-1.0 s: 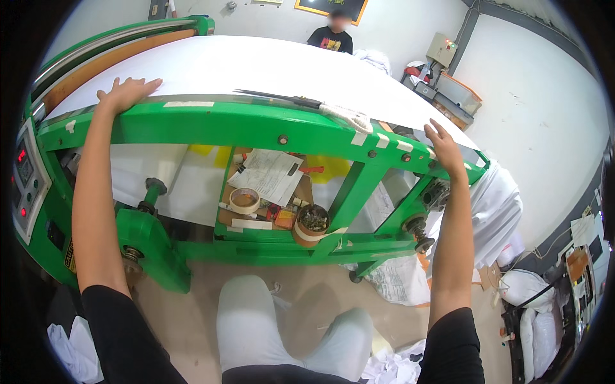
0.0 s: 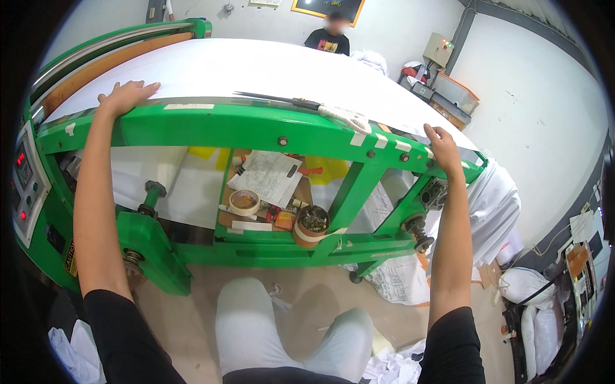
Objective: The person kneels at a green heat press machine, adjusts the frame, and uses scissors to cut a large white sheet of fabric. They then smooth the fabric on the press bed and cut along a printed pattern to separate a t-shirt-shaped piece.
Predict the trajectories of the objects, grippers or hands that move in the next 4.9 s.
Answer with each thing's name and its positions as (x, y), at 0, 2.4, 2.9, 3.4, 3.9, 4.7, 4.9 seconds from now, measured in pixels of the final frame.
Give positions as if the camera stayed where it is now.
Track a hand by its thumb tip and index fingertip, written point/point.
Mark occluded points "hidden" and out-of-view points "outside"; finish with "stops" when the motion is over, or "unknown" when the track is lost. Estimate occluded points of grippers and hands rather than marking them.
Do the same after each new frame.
right hand: (426, 126)/(428, 132) (436, 118)/(436, 122) stops

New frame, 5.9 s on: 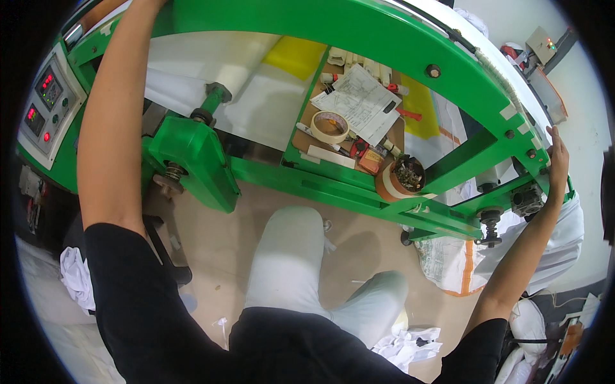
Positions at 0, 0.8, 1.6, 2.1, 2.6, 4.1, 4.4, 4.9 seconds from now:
right hand: (554, 131)/(550, 127) (551, 127)/(547, 124) (551, 126)/(544, 125) (553, 127)/(546, 129) (552, 128)/(546, 127) (539, 129)/(532, 145) (536, 130)/(532, 142) (530, 123)/(528, 115)

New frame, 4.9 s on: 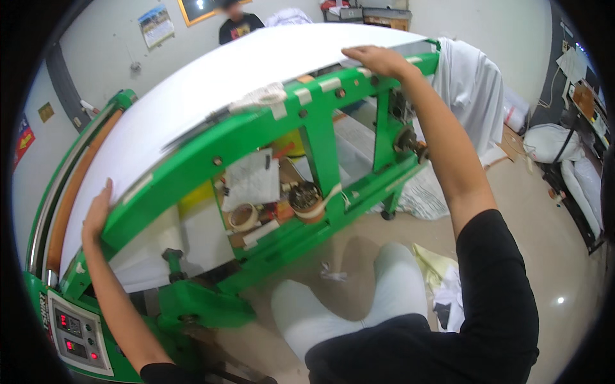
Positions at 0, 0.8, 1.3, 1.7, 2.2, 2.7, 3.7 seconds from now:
left hand: (110, 183)/(111, 185) (100, 179)/(101, 174) (116, 179)/(112, 184) stops
right hand: (348, 57)/(348, 50) (348, 40)/(361, 47) (352, 49)/(362, 51) stops

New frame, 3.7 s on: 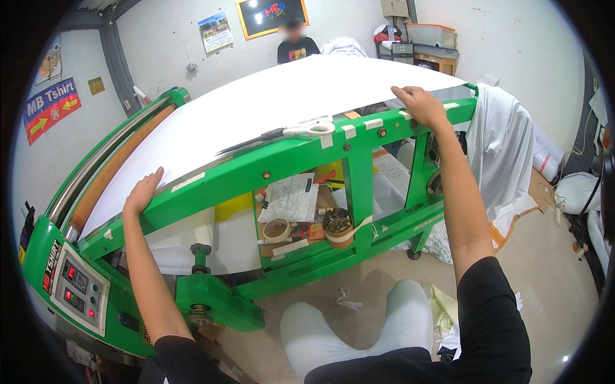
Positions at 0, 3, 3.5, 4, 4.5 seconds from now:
right hand: (394, 90)/(401, 95) (437, 208)/(453, 185) (451, 200)/(455, 196) (450, 195)/(460, 192) (450, 206)/(463, 187)

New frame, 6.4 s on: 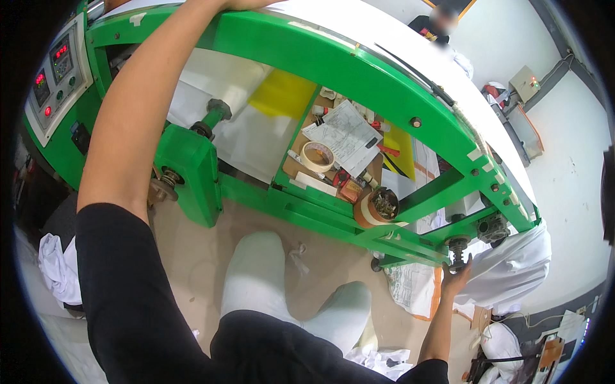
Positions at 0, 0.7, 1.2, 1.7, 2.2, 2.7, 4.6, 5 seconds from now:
left hand: outside outside (291, 2)/outside outside (276, 6)/outside (282, 1)/outside unknown
right hand: (448, 264)/(472, 257) (448, 266)/(471, 260) (446, 265)/(470, 262) (450, 263)/(464, 264) (455, 267)/(459, 267) (460, 266)/(455, 267) (445, 271)/(467, 266) (440, 276)/(461, 267)

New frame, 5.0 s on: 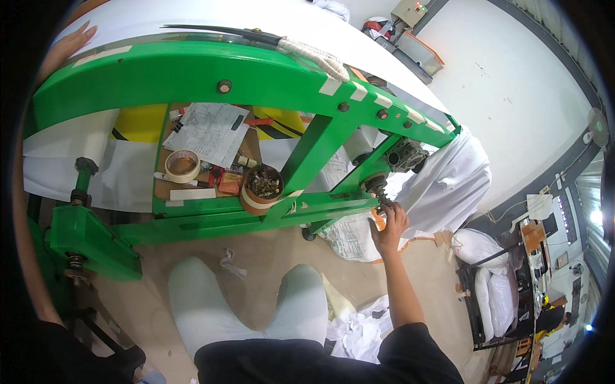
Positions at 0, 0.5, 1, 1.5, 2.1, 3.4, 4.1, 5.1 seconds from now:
large white-handled scissors: (268, 39) (268, 39) (268, 39) (268, 39) (268, 39) (277, 43) (134, 18) (146, 24)
left hand: (88, 33)/(87, 25) (91, 29)/(80, 40) (97, 41)/(84, 40) (96, 41)/(90, 38) (84, 66)/(83, 51) (100, 104)/(92, 87) (92, 70)/(84, 63) unknown
right hand: (372, 220)/(390, 203) (392, 207)/(410, 204) (427, 90)/(430, 96) (408, 95)/(420, 103) (400, 99)/(409, 95) (323, 145)/(294, 114) (152, 128)/(170, 170) (125, 107)/(164, 128)

